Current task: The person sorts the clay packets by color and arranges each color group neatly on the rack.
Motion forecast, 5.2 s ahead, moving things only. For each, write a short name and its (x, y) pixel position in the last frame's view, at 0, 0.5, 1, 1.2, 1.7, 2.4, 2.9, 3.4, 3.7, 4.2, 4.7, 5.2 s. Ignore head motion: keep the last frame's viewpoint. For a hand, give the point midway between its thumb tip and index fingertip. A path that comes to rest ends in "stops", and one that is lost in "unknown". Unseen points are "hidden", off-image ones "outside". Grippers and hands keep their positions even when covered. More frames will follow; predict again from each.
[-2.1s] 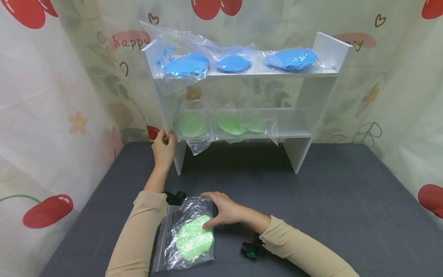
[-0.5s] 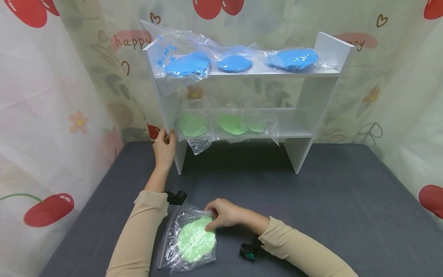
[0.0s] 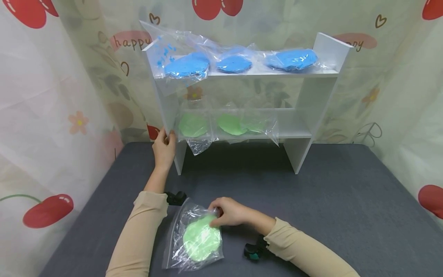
bagged green clay packet: (199, 239) (206, 231) (211, 226) (214, 223) (218, 217) (222, 210) (229, 206) (235, 198) (239, 195) (245, 185) (250, 165) (260, 143)
right hand: (210, 218) (216, 211) (221, 207) (223, 205) (228, 199) (233, 194) (240, 191) (248, 184) (251, 180) (260, 170) (268, 154) (278, 139)

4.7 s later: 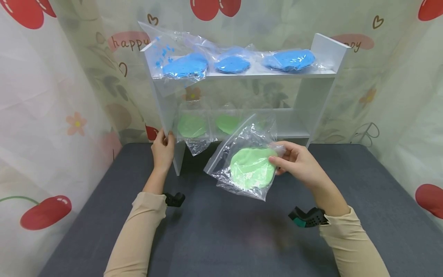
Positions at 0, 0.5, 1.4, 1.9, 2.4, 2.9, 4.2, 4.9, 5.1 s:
bagged green clay packet: (249, 165) (258, 143) (272, 124) (277, 121) (281, 117) (282, 115) (278, 119) stops
right hand: (266, 154) (276, 139) (290, 125) (293, 122) (296, 118) (294, 117) (292, 121) stops

